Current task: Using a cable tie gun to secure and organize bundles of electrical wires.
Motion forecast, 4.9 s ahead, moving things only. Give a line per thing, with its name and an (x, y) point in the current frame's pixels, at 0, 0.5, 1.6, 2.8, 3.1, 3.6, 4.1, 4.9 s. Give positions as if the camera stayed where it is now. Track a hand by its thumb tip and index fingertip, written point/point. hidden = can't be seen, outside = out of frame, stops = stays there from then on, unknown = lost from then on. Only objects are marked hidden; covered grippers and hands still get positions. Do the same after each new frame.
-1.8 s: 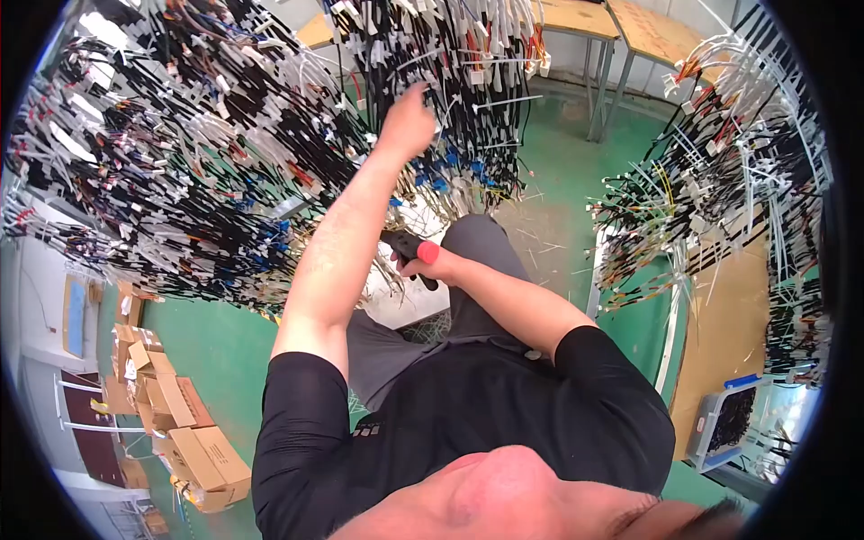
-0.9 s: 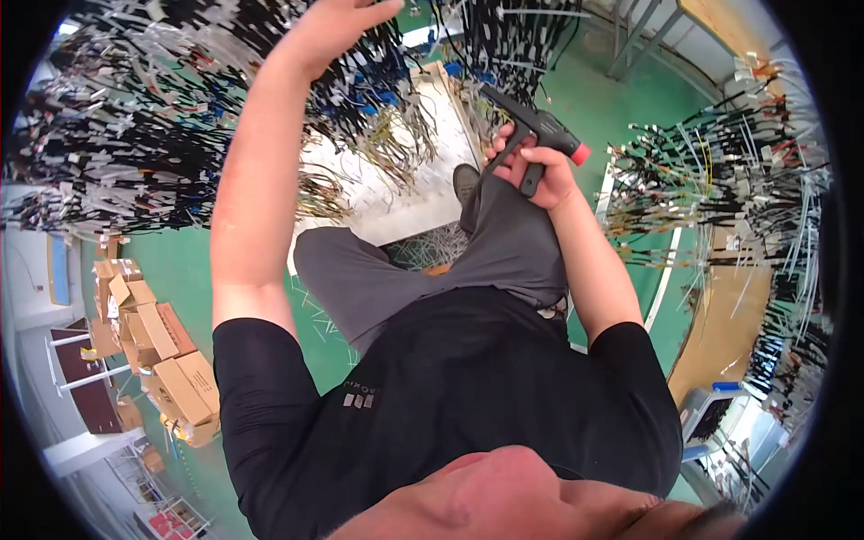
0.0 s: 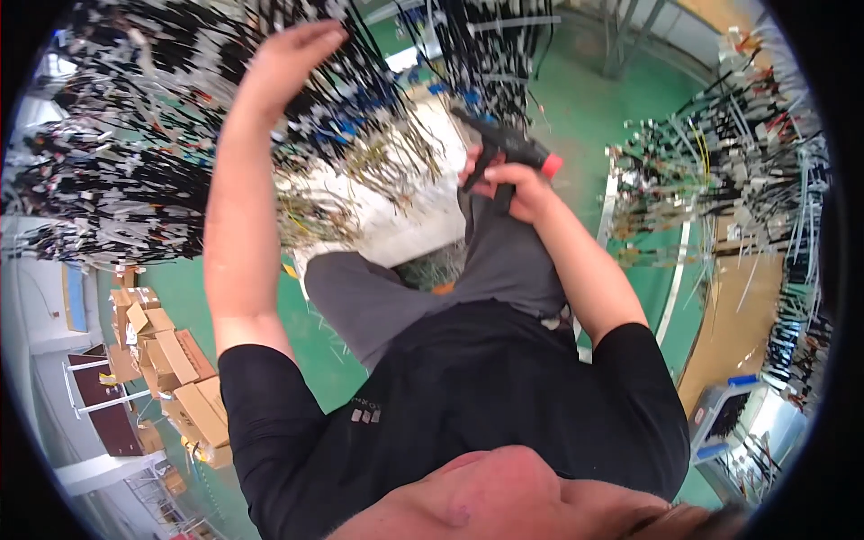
black cable tie gun with red cap: (513, 146) (433, 86) (425, 150) (622, 147) (646, 102) (679, 15) (605, 25) outside
bundle of black wire harnesses: (337, 74) (266, 4) (58, 199) stops
wire harness bunch with long white ties: hidden hidden (487, 7) (389, 96) (404, 88) (297, 97) (468, 78) (558, 44)
bundle of black wire harnesses with white connectors: (486, 47) (486, 47) (486, 47) (486, 47) (486, 47) (486, 47) (486, 47) outside
left hand: (337, 37)/(338, 28) (363, 50)/(358, 39) outside (362, 139)/(399, 129) (406, 137)/(415, 118) (252, 124)/(287, 164) (489, 185)/(483, 119) outside
right hand: (490, 175)/(471, 153) (418, 109)/(419, 90) (390, 161)/(386, 144) (584, 175)/(582, 113) (602, 141)/(586, 74) (629, 58)/outside (645, 125)/(517, 28) (663, 48)/outside

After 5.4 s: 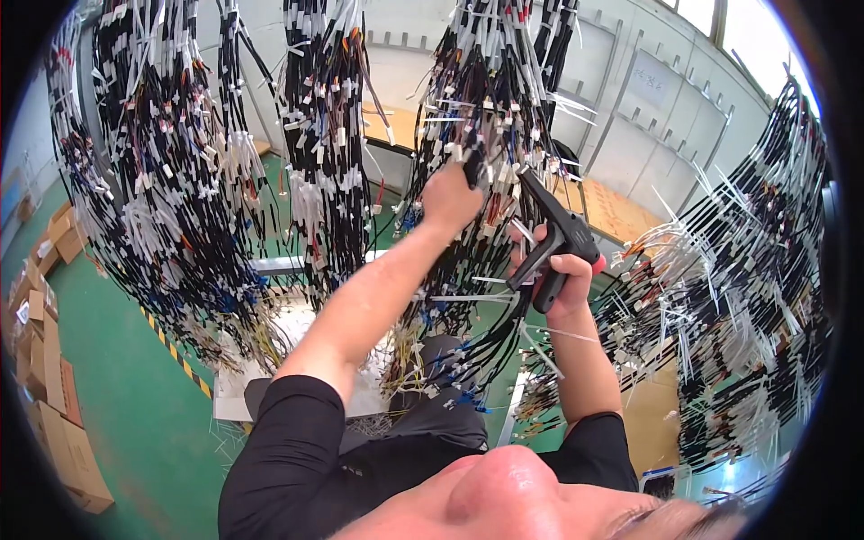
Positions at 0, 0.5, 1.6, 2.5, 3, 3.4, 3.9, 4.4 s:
black cable tie gun with red cap: (563, 229) (570, 225) (525, 99) (624, 117) (579, 178) (542, 188) (500, 208) (574, 122)
wire harness bunch with long white ties: (529, 270) (537, 248) (471, 245) stops
bundle of black wire harnesses with white connectors: (452, 182) (385, 183) (409, 190) (408, 190) (424, 199) (426, 204) (425, 209) (419, 198)
left hand: (471, 187)/(457, 174) (407, 178)/(417, 165) (434, 179)/(431, 169) (447, 173)/(437, 166) (451, 182)/(455, 163) (463, 184)/(467, 175) (480, 190)/(480, 187) (453, 187)/(455, 172)
right hand: (559, 262)/(542, 233) (560, 251)/(546, 223) (513, 139)/(498, 116) (602, 143)/(596, 109) (555, 200)/(542, 162) (524, 211)/(497, 190) (488, 245)/(468, 205) (561, 142)/(551, 133)

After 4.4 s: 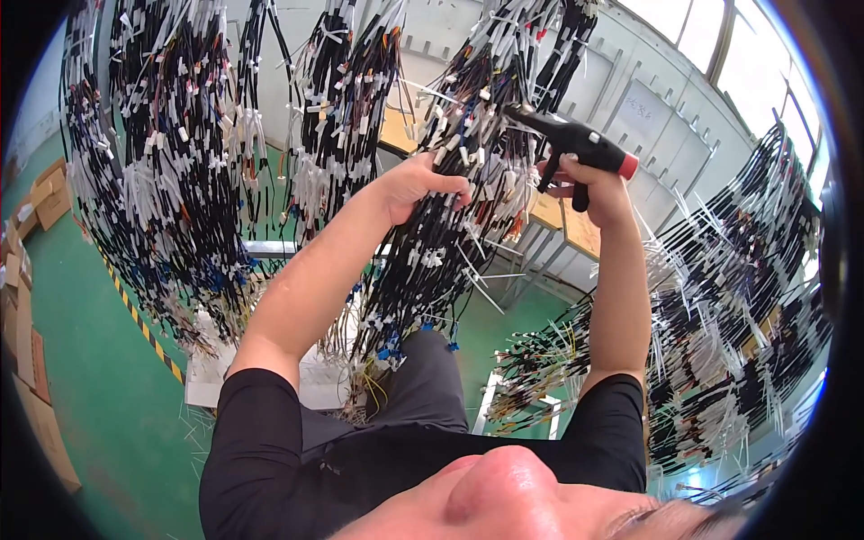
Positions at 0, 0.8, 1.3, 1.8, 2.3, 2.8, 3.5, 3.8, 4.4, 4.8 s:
black cable tie gun with red cap: (576, 142) (571, 131) (580, 123) (587, 122) (579, 116) (569, 160) (574, 145) (570, 138) (549, 200) (566, 152)
bundle of black wire harnesses with white connectors: (439, 192) (429, 187) (426, 186) (430, 190) (432, 194) (433, 193) (429, 192) (433, 195) (428, 187) (423, 184)
left hand: (468, 186)/(468, 173) (446, 180)/(451, 169) (444, 179)/(449, 167) (458, 188)/(458, 171) (463, 194)/(465, 170) (462, 194)/(465, 168) (458, 189)/(461, 165) (465, 196)/(466, 166) (456, 176)/(452, 168) (452, 172)/(444, 167)
right hand: (563, 157)/(554, 149) (560, 150)/(554, 135) (576, 147)/(560, 126) (577, 145)/(566, 128) (573, 141)/(565, 125) (547, 176)/(562, 170) (555, 167)/(548, 149) (553, 163)/(550, 147) (536, 212)/(534, 183) (548, 172)/(539, 158)

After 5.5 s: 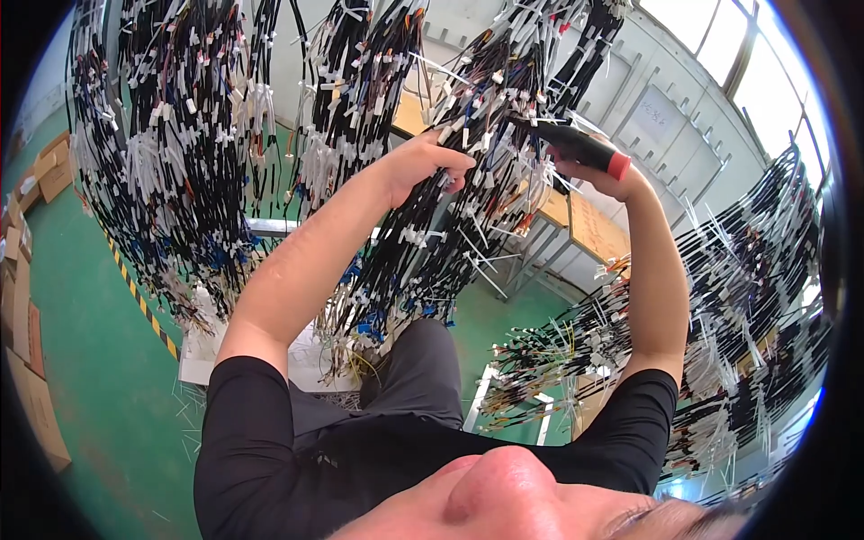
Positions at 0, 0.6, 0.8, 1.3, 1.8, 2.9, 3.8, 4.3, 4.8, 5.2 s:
black cable tie gun with red cap: (575, 144) (559, 197) (575, 179) (571, 172) (570, 137) (546, 143) (594, 144) (550, 145) (551, 138) (552, 137)
bundle of black wire harnesses with white connectors: (437, 173) (433, 165) (437, 167) (448, 173) (464, 179) (459, 150) (452, 111) stops
left hand: (471, 163)/(464, 158) (456, 145)/(461, 154) (456, 159)/(468, 160) (451, 143)/(474, 156) (476, 155)/(485, 152) (476, 139)/(469, 137) (455, 92)/(456, 107) (447, 88)/(439, 105) (452, 91)/(443, 107) (452, 99)/(446, 113)
right hand: (557, 169)/(555, 153) (562, 201)/(564, 175) (547, 196)/(546, 175) (547, 184)/(547, 168) (543, 150)/(533, 131) (521, 148)/(515, 128) (566, 172)/(559, 138) (531, 165)/(527, 136) (529, 161)/(522, 128) (531, 158)/(523, 128)

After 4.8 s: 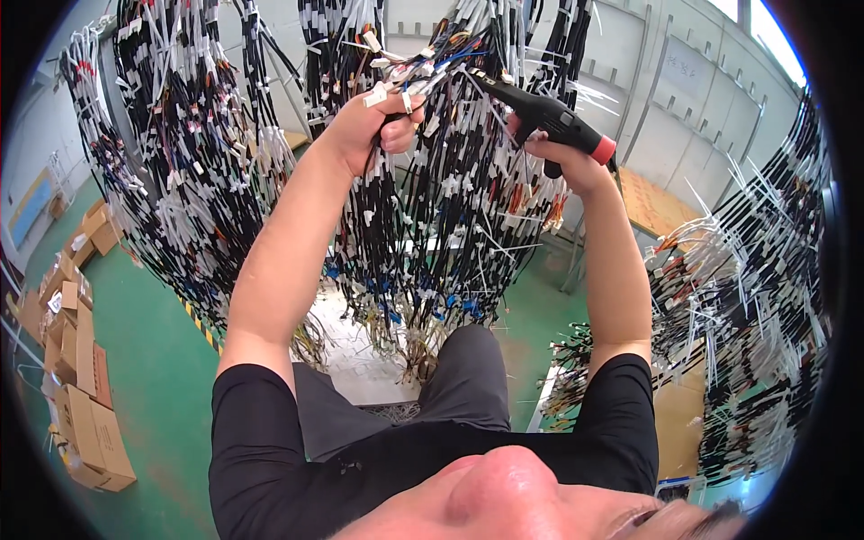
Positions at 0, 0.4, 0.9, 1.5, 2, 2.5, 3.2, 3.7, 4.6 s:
black cable tie gun with red cap: (548, 117) (546, 117) (563, 150) (548, 105) (546, 103) (557, 102) (603, 92) (579, 97) (540, 156)
bundle of black wire harnesses with white connectors: (419, 111) (422, 115) (426, 119) (462, 142) (467, 150) (478, 145) (495, 139) (483, 135) (478, 142)
left hand: (418, 98)/(413, 116) (422, 106)/(419, 121) (429, 109)/(433, 122) (460, 134)/(463, 134) (453, 138)/(455, 106) (455, 108)/(480, 86) (516, 93)/(499, 87) (484, 78)/(491, 71) (479, 85)/(486, 89)
right hand: (529, 148)/(515, 114) (526, 145)/(512, 114) (539, 158)/(543, 133) (517, 130)/(508, 107) (519, 123)/(506, 105) (536, 122)/(526, 101) (594, 122)/(570, 92) (568, 136)/(543, 104) (528, 176)/(524, 144)

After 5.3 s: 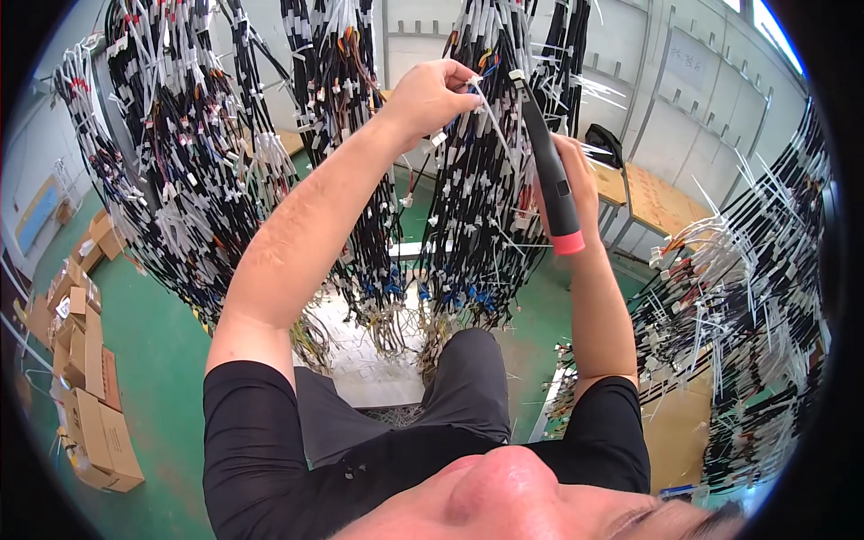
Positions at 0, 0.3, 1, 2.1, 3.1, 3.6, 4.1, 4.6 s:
black cable tie gun with red cap: (548, 166) (537, 164) (552, 153) (546, 168) (519, 178) (551, 180) (550, 137) (549, 120)
bundle of black wire harnesses with white connectors: (470, 148) (473, 150) (471, 150) (473, 154) (458, 175) (429, 164) (446, 164) (464, 158)
left hand: (482, 101)/(476, 87) (478, 92)/(484, 89) (471, 83)/(483, 83) (472, 91)/(478, 86) (446, 161)/(450, 155) (404, 139)/(409, 138) (440, 174)/(421, 146) (445, 174)/(445, 168)
right hand: (540, 170)/(542, 134) (535, 174)/(536, 138) (532, 184)/(526, 140) (520, 180)/(533, 174) (483, 198)/(484, 164) (517, 199)/(518, 167) (525, 160)/(524, 125) (528, 145)/(518, 116)

